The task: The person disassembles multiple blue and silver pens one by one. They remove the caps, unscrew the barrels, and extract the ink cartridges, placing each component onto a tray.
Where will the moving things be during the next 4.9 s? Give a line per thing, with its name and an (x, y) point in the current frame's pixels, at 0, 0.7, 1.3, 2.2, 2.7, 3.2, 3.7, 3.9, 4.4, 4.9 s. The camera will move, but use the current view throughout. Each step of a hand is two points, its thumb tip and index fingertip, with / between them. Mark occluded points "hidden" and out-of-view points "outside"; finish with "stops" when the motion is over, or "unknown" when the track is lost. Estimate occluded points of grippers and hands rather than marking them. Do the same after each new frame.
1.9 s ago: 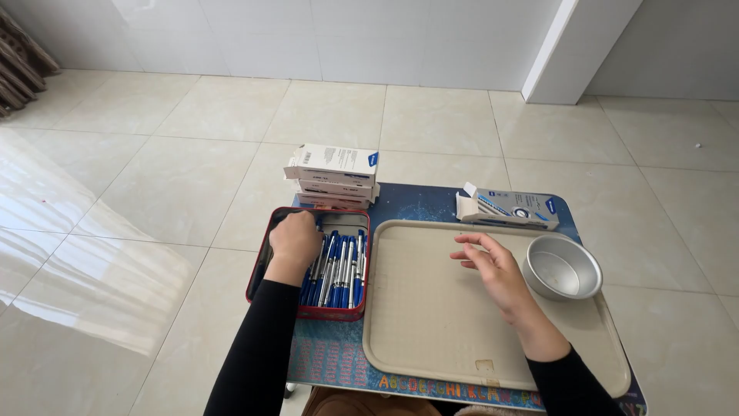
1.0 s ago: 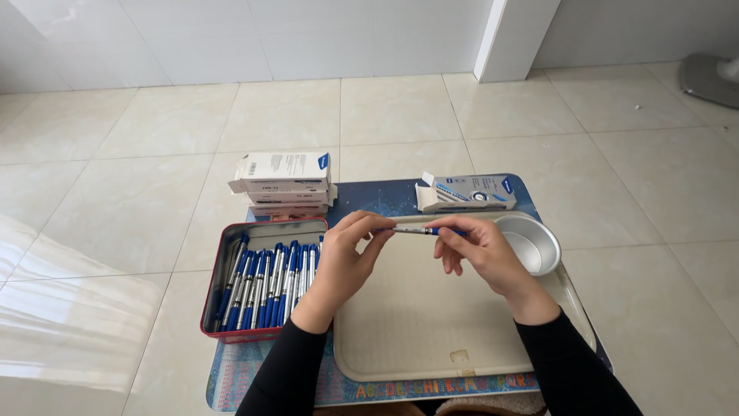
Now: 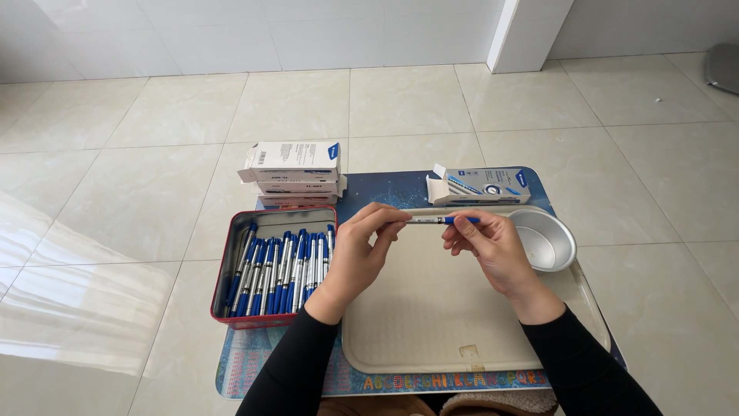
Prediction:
silver pen barrel with blue clip: (418, 220) (422, 229) (435, 247) (425, 240) (426, 238) (426, 237) (441, 257) (442, 265) (421, 238) (427, 240)
blue pen grip: (463, 220) (467, 228) (456, 251) (457, 237) (448, 240) (461, 231) (437, 222) (435, 214) (452, 234) (458, 241)
left hand: (400, 224)/(411, 217) (404, 235)/(411, 226) (423, 248)/(426, 245) (419, 245)/(420, 239) (417, 237)/(414, 237) (422, 241)/(420, 236) (442, 254)/(442, 251) (443, 257)/(441, 260) (400, 246)/(408, 238) (416, 243)/(420, 238)
right hand: (457, 218)/(445, 219) (457, 230)/(447, 225) (456, 252)/(450, 258) (449, 243)/(444, 237) (446, 245)/(435, 235) (450, 241)/(451, 217) (438, 237)/(428, 231) (440, 240)/(428, 233) (448, 236)/(441, 228) (443, 246)/(436, 237)

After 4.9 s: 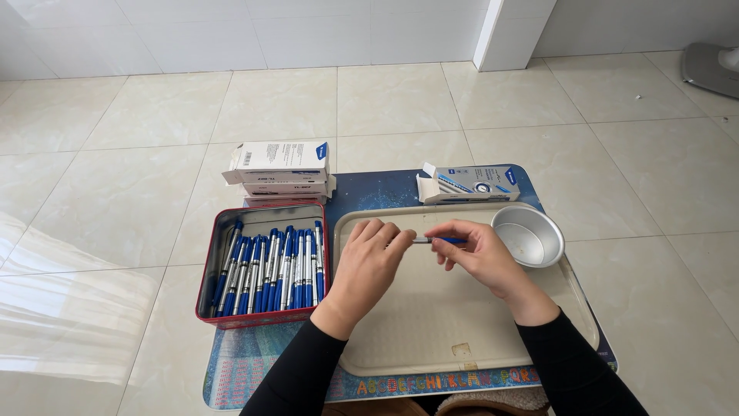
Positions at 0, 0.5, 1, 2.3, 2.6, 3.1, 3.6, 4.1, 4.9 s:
silver pen barrel with blue clip: (417, 240) (412, 241) (412, 239) (390, 284) (398, 343) (396, 360) stops
blue pen grip: (448, 240) (450, 241) (450, 239) (480, 242) (475, 284) (466, 299) (486, 302) (523, 281) (559, 236)
thin white ink cartridge: hidden hidden hidden (441, 232) (433, 280) (437, 299) (433, 295) (395, 240) (402, 218)
left hand: (406, 242)/(410, 238) (414, 250)/(412, 232) (408, 242)/(405, 234) (381, 287)/(387, 282) (397, 346)/(398, 338) (426, 309)/(430, 290) (406, 292)/(409, 292) (367, 254)/(371, 255) (365, 239)/(376, 230)
right hand: (433, 245)/(426, 236) (429, 246)/(425, 236) (433, 245)/(429, 234) (453, 240)/(455, 242) (448, 287)/(449, 288) (439, 303)/(436, 305) (458, 304)/(450, 301) (491, 279)/(491, 274) (541, 243)/(534, 239)

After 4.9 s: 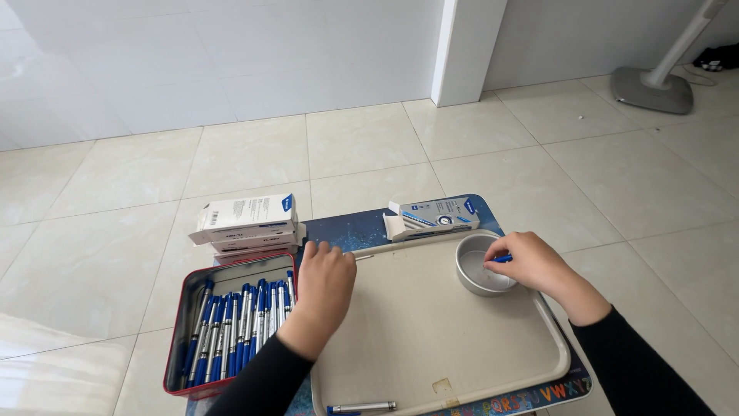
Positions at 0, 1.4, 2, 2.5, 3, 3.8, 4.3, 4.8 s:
blue pen grip: (502, 259) hidden (558, 341) stops
silver pen barrel with blue clip: hidden hidden (268, 267) (390, 336) (399, 331) (401, 338) (411, 341) (399, 343)
left hand: (330, 282)/(340, 272) (294, 297)/(277, 310) (275, 285)/(271, 293) (403, 343)/(399, 332) (390, 339)/(386, 328) (394, 347)/(388, 340) (405, 352)/(395, 350) (393, 347)/(378, 349)
right hand: (490, 266)/(485, 263) (481, 304)/(484, 294) (446, 320)/(447, 308) (419, 336)/(406, 330) (416, 336)/(410, 325) (427, 337)/(421, 332) (445, 326)/(430, 331) (428, 342)/(420, 334)

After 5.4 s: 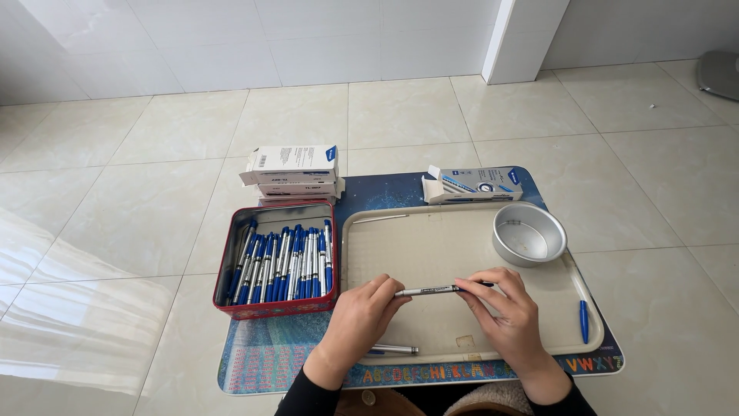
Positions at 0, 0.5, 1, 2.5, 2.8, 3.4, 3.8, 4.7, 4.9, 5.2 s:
silver pen barrel with blue clip: (424, 291) (423, 290) (426, 286) (419, 284) (398, 323) (394, 326) stops
blue pen grip: (473, 285) (473, 286) (472, 285) (510, 298) (497, 295) (471, 301) (489, 298) (486, 321) (487, 318) (518, 265)
thin white ink cartridge: hidden hidden hidden (458, 289) (467, 291) (450, 304) (439, 304) (406, 217) (378, 217) (378, 217)
left hand: (407, 297)/(397, 296) (412, 301)/(408, 283) (405, 290)/(401, 289) (397, 284)/(394, 284) (380, 324)/(376, 326) (445, 317)/(447, 294) (423, 308)/(430, 307) (389, 236)/(392, 223) (405, 254)/(397, 246) (398, 284)/(392, 277)
right hand: (461, 290)/(455, 279) (460, 292)/(456, 280) (460, 290)/(455, 279) (448, 300)/(444, 285) (489, 306)/(485, 289) (473, 300)/(469, 299) (490, 306)/(475, 291) (462, 325)/(470, 322) (467, 319)/(476, 319) (502, 266)/(508, 270)

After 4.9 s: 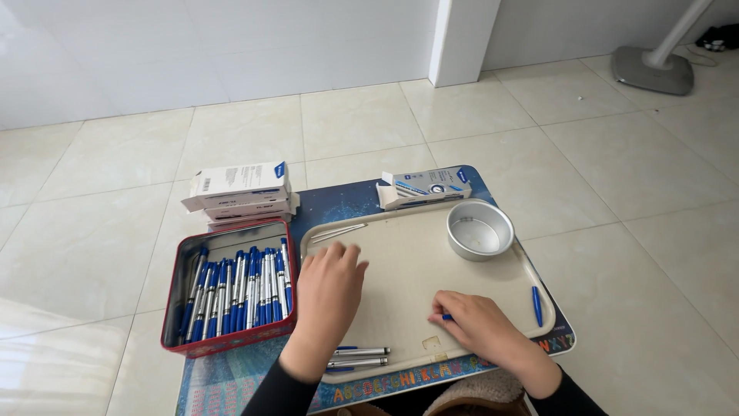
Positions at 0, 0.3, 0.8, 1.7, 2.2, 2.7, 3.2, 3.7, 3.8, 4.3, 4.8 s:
blue pen grip: (448, 317) (470, 263) (434, 301) (470, 251) (489, 224) (518, 285) (511, 300) stops
silver pen barrel with blue clip: hidden hidden hidden hidden hidden hidden hidden (329, 258) (382, 294) (371, 292) (370, 290)
blue pen grip: hidden hidden hidden hidden hidden hidden hidden (348, 239) (401, 284) stops
left hand: (363, 265)/(355, 257) (358, 296)/(352, 290) (287, 326)/(308, 309) (307, 317)/(304, 313) (305, 314)/(299, 311) (304, 311)/(299, 311) (257, 280)/(244, 284) (312, 283)/(314, 273) (381, 306)/(366, 304) (352, 303)/(352, 294) (350, 300)/(345, 295)
right hand: (431, 320)/(439, 319) (457, 264)/(463, 267) (412, 306)/(415, 301) (321, 320)/(325, 308) (458, 233)/(477, 208) (499, 282)/(502, 281) (506, 278)/(510, 268) (428, 288)/(428, 256) (387, 311)/(386, 264) (400, 291)/(391, 283) (405, 290)/(393, 280)

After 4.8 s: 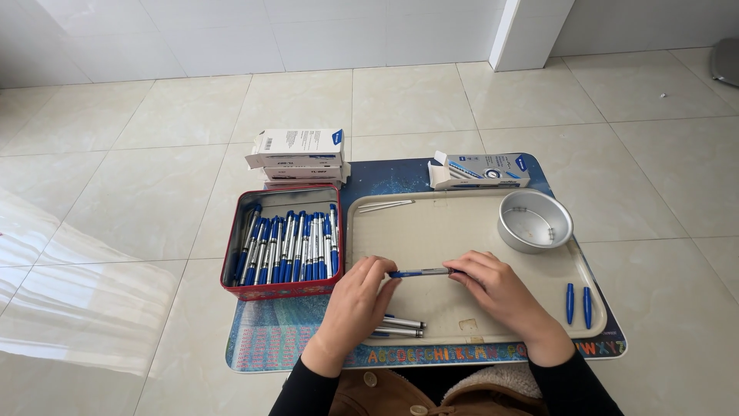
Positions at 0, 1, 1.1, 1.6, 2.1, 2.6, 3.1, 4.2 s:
right hand: (453, 278)/(442, 266) (440, 279)/(437, 245) (443, 281)/(431, 263) (448, 281)/(445, 271) (445, 294)/(442, 258) (446, 287)/(445, 277) (441, 295)/(438, 268) (446, 286)/(440, 278)

